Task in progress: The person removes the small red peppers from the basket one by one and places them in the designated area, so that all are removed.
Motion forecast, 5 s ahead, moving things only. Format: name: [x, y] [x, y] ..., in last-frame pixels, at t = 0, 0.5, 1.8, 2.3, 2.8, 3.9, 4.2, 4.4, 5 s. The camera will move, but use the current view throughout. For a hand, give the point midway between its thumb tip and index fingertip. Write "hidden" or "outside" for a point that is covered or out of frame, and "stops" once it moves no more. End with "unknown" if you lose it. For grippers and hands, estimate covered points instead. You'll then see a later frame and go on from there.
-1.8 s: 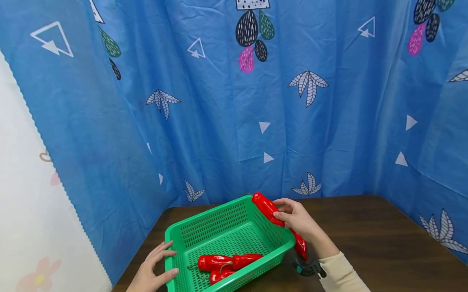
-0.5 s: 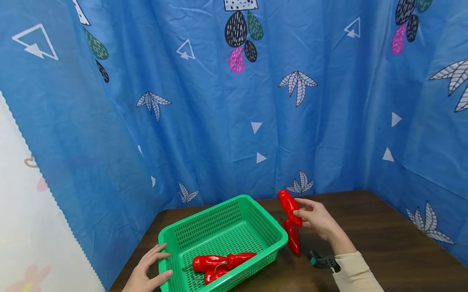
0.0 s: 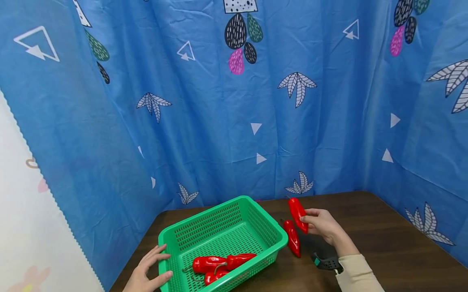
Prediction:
small red pepper: [298, 214] [302, 222] [304, 235] stops
right hand: [303, 218] [306, 227] [309, 232] [309, 235] [310, 235] [309, 218] [304, 213] [303, 212] [287, 211]

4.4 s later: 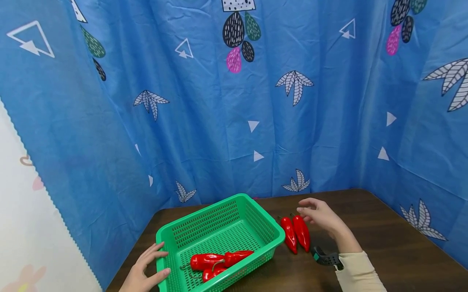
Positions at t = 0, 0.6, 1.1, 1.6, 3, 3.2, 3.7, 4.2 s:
right hand: [300, 210] [285, 209] [272, 207] [260, 208] [222, 227] [218, 235] [214, 245] [220, 250]

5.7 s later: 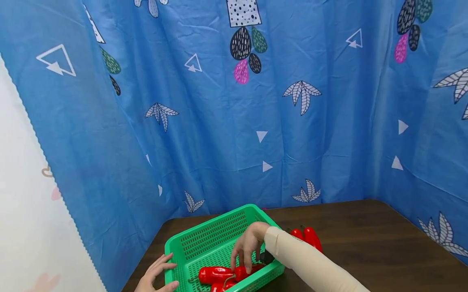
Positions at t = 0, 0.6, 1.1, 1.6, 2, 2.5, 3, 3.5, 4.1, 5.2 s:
small red pepper with long stem: [246, 271] [249, 272] [247, 270] [246, 270] [246, 267] [245, 260] [245, 258] [243, 257] [244, 250] [252, 236]
right hand: [240, 274] [243, 277] [241, 275] [238, 273] [235, 269] [231, 262] [230, 259] [228, 255] [230, 241] [244, 219]

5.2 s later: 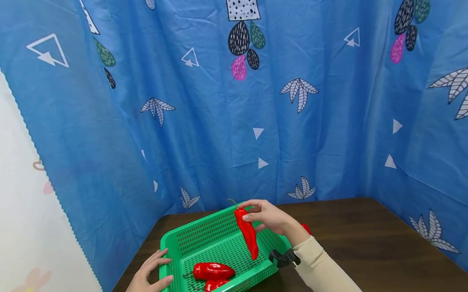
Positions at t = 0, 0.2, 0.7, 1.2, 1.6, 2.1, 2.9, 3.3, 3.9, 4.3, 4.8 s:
small red pepper with long stem: [248, 232] [251, 233] [257, 234] [266, 233] [273, 230] [287, 227] [305, 230] [312, 230] [316, 233] [317, 237] [318, 239]
right hand: [240, 215] [244, 215] [252, 216] [263, 215] [271, 212] [285, 208] [304, 212] [311, 214] [316, 217] [318, 221] [319, 225]

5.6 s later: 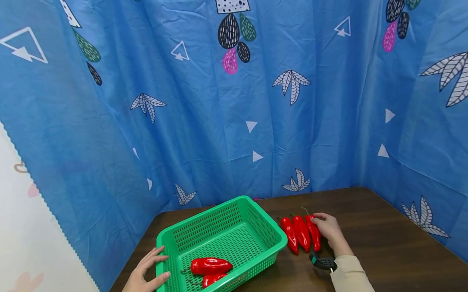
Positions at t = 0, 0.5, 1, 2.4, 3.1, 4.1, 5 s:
right hand: [315, 218] [315, 219] [315, 220] [303, 197] [277, 197] [242, 203] [214, 236]

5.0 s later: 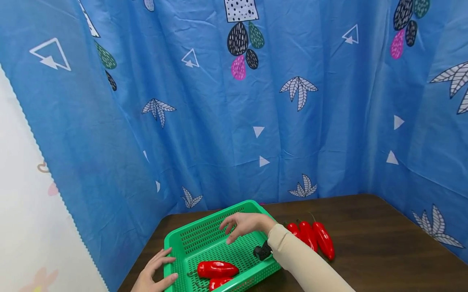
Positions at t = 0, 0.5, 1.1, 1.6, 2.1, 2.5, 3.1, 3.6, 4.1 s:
right hand: [221, 239] [216, 242] [214, 246] [216, 255] [219, 263] [224, 268] [227, 272] stops

